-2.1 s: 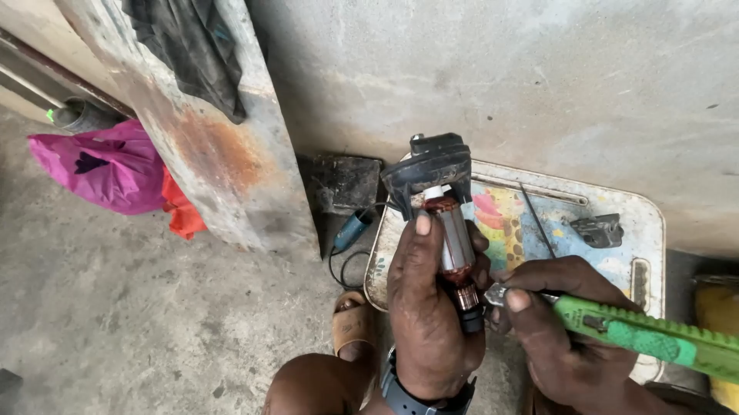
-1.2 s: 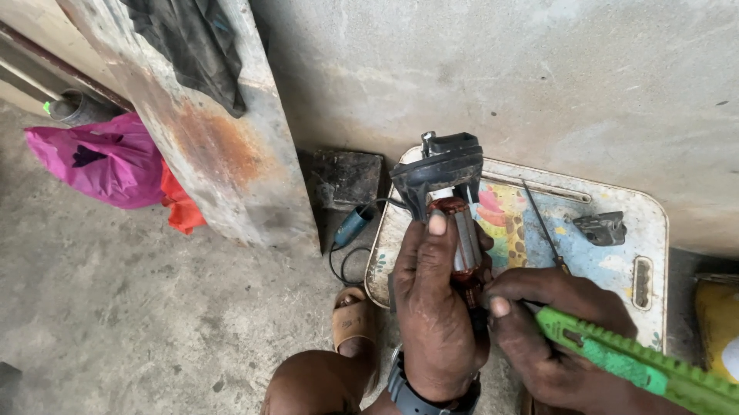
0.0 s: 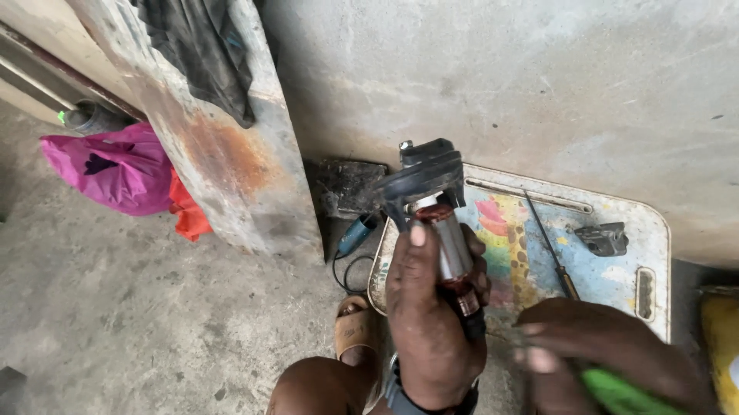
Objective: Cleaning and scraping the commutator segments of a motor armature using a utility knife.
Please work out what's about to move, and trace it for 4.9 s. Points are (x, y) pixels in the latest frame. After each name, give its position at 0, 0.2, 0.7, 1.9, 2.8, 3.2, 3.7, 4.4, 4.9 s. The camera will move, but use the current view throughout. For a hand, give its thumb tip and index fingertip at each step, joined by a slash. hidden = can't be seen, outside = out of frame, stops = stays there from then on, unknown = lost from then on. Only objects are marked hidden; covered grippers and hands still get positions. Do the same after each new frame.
motor armature with black housing: (447, 237) (455, 255) (453, 263) (458, 253) (449, 250) (449, 253) (453, 252) (451, 247) (454, 245)
green utility knife: (624, 395) (689, 358) (634, 387) (593, 384) (623, 370) (611, 372) (604, 376) (599, 372) (600, 368)
left hand: (417, 237)/(451, 218) (421, 246)/(466, 217) (411, 254)/(474, 238) (421, 248)/(471, 243) (410, 243)/(468, 229) (411, 246)/(472, 227) (414, 242)/(475, 229) (412, 240)/(471, 234) (417, 237)/(472, 239)
right hand: (554, 386)/(530, 341) (598, 297)/(562, 322) (533, 369)/(529, 342) (511, 347)/(508, 334) (522, 340)/(526, 328) (509, 346)/(513, 328) (504, 340)/(509, 328) (499, 326)/(509, 318) (497, 328)/(501, 318)

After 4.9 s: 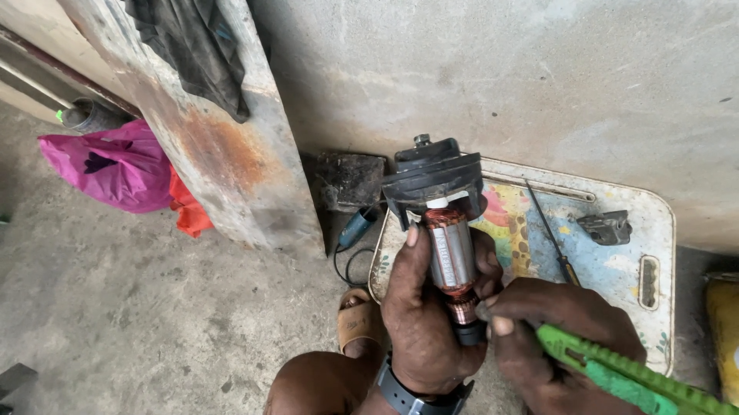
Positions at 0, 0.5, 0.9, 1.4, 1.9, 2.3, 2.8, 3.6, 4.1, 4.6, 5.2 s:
motor armature with black housing: (449, 241) (433, 244) (433, 246) (438, 248) (440, 246) (443, 246) (445, 242) (425, 249) (430, 249) (435, 248) (437, 248)
left hand: (412, 233)/(468, 234) (396, 236)/(472, 210) (397, 239)/(474, 212) (400, 238)/(477, 212) (402, 239)/(473, 215) (405, 237)/(475, 211) (410, 232)/(477, 209) (392, 239)/(472, 215) (391, 244)/(476, 217) (398, 242)/(477, 217) (400, 239)/(481, 216)
right hand: (495, 325)/(500, 315) (501, 333)/(507, 321) (494, 332)/(499, 319) (490, 331)/(498, 318) (488, 326)/(501, 315) (487, 321)/(496, 315) (496, 328)/(502, 309) (501, 342)/(499, 327) (486, 329)/(494, 322) stops

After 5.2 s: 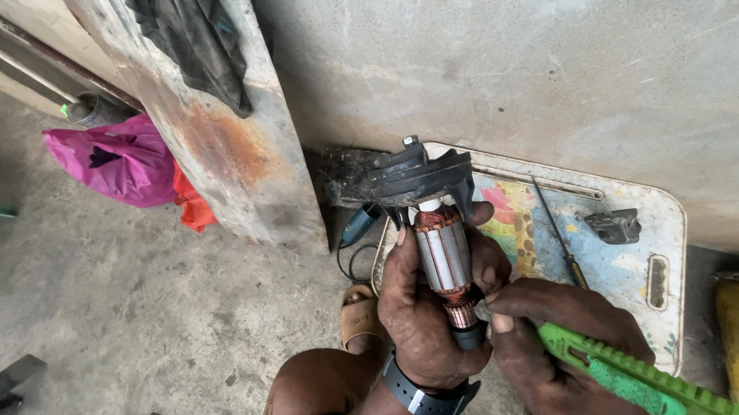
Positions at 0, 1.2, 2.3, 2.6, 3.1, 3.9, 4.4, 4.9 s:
motor armature with black housing: (440, 243) (420, 253) (430, 252) (432, 249) (435, 245) (426, 246) (422, 249) (427, 250)
green utility knife: (599, 359) (614, 363) (595, 360) (593, 357) (597, 349) (601, 355) (600, 361) (590, 357)
left hand: (402, 234)/(485, 211) (386, 240)/(467, 226) (396, 242)/(480, 223) (399, 241)/(482, 222) (400, 236)/(481, 216) (394, 243)/(470, 216) (387, 242)/(469, 227) (396, 246)/(477, 229)
right hand: (493, 323)/(500, 313) (510, 349)/(504, 339) (487, 331)/(494, 320) (483, 328)/(494, 322) (491, 323)/(495, 306) (495, 336)/(494, 318) (495, 336)/(498, 327) (480, 333)/(488, 323)

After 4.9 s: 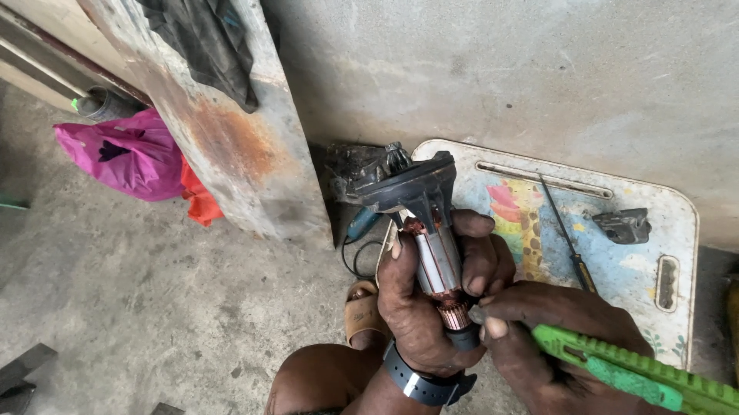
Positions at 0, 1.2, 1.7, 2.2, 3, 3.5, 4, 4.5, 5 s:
motor armature with black housing: (434, 247) (443, 243) (426, 250) outside outside outside (472, 407) (468, 397) (474, 380)
green utility knife: (599, 357) (613, 344) (677, 328) outside outside outside outside outside outside
left hand: (402, 242)/(485, 226) (413, 236)/(489, 222) (389, 238)/(472, 232) (403, 394)/outside (412, 394)/outside (421, 375)/outside (427, 366)/outside (426, 364)/(526, 414) (438, 355)/(530, 391)
right hand: (486, 331)/(495, 322) (499, 317)/(496, 301) (548, 338)/(559, 320) outside outside outside outside outside outside

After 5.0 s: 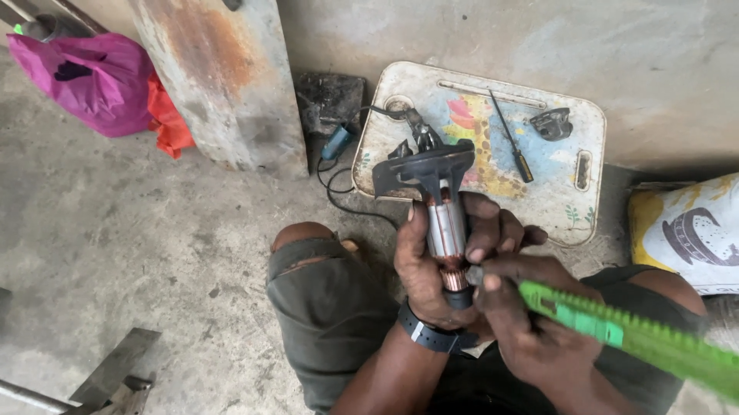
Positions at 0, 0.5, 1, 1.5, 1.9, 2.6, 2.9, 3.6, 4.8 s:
motor armature with black housing: (443, 218) (456, 182) (475, 56) outside outside (423, 7) (413, 19) (408, 26) (411, 27)
green utility knife: (606, 324) (631, 279) (703, 163) outside (652, 82) (597, 95) (592, 126) (585, 129) (584, 95)
left hand: (414, 209)/(485, 212) (427, 169)/(501, 168) (441, 40)/(538, 24) outside outside (386, 2)/outside (368, 14)/outside (361, 26)/outside (368, 22)/outside
right hand: (489, 285)/(495, 270) (505, 253)/(507, 242) (532, 147)/(537, 127) (558, 67)/(568, 46) (519, 77)/(523, 62) (485, 103)/(482, 97) (492, 131)/(492, 123) (483, 130)/(484, 129) (469, 114)/(469, 103)

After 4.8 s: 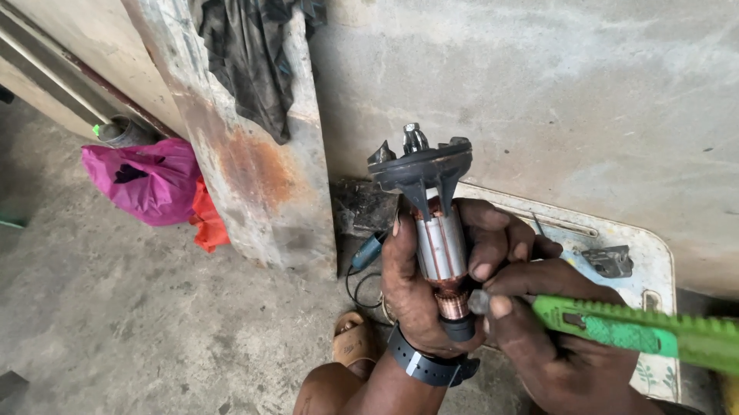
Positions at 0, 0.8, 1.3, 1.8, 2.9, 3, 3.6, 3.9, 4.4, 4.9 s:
motor armature with black housing: (438, 235) (432, 235) (419, 236) (421, 243) (428, 246) (428, 246) (429, 239) (431, 237) (426, 236) (416, 251)
green utility knife: (612, 325) (596, 353) (594, 351) (581, 358) (580, 360) (580, 360) (577, 352) (586, 341) (580, 336) (594, 363)
left hand: (398, 221)/(498, 220) (386, 220)/(471, 205) (375, 222)/(459, 206) (384, 231)/(465, 217) (387, 233)/(475, 219) (388, 232)/(475, 220) (393, 223)/(475, 212) (396, 224)/(473, 211) (394, 223)/(467, 212) (374, 234)/(459, 224)
right hand: (493, 310)/(493, 299) (488, 325)/(490, 311) (499, 317)/(495, 314) (489, 333)/(497, 319) (491, 332)/(489, 326) (492, 331)/(487, 323) (483, 324)/(490, 317) (484, 315)/(486, 305) (481, 312)/(488, 292) (504, 338)/(505, 326)

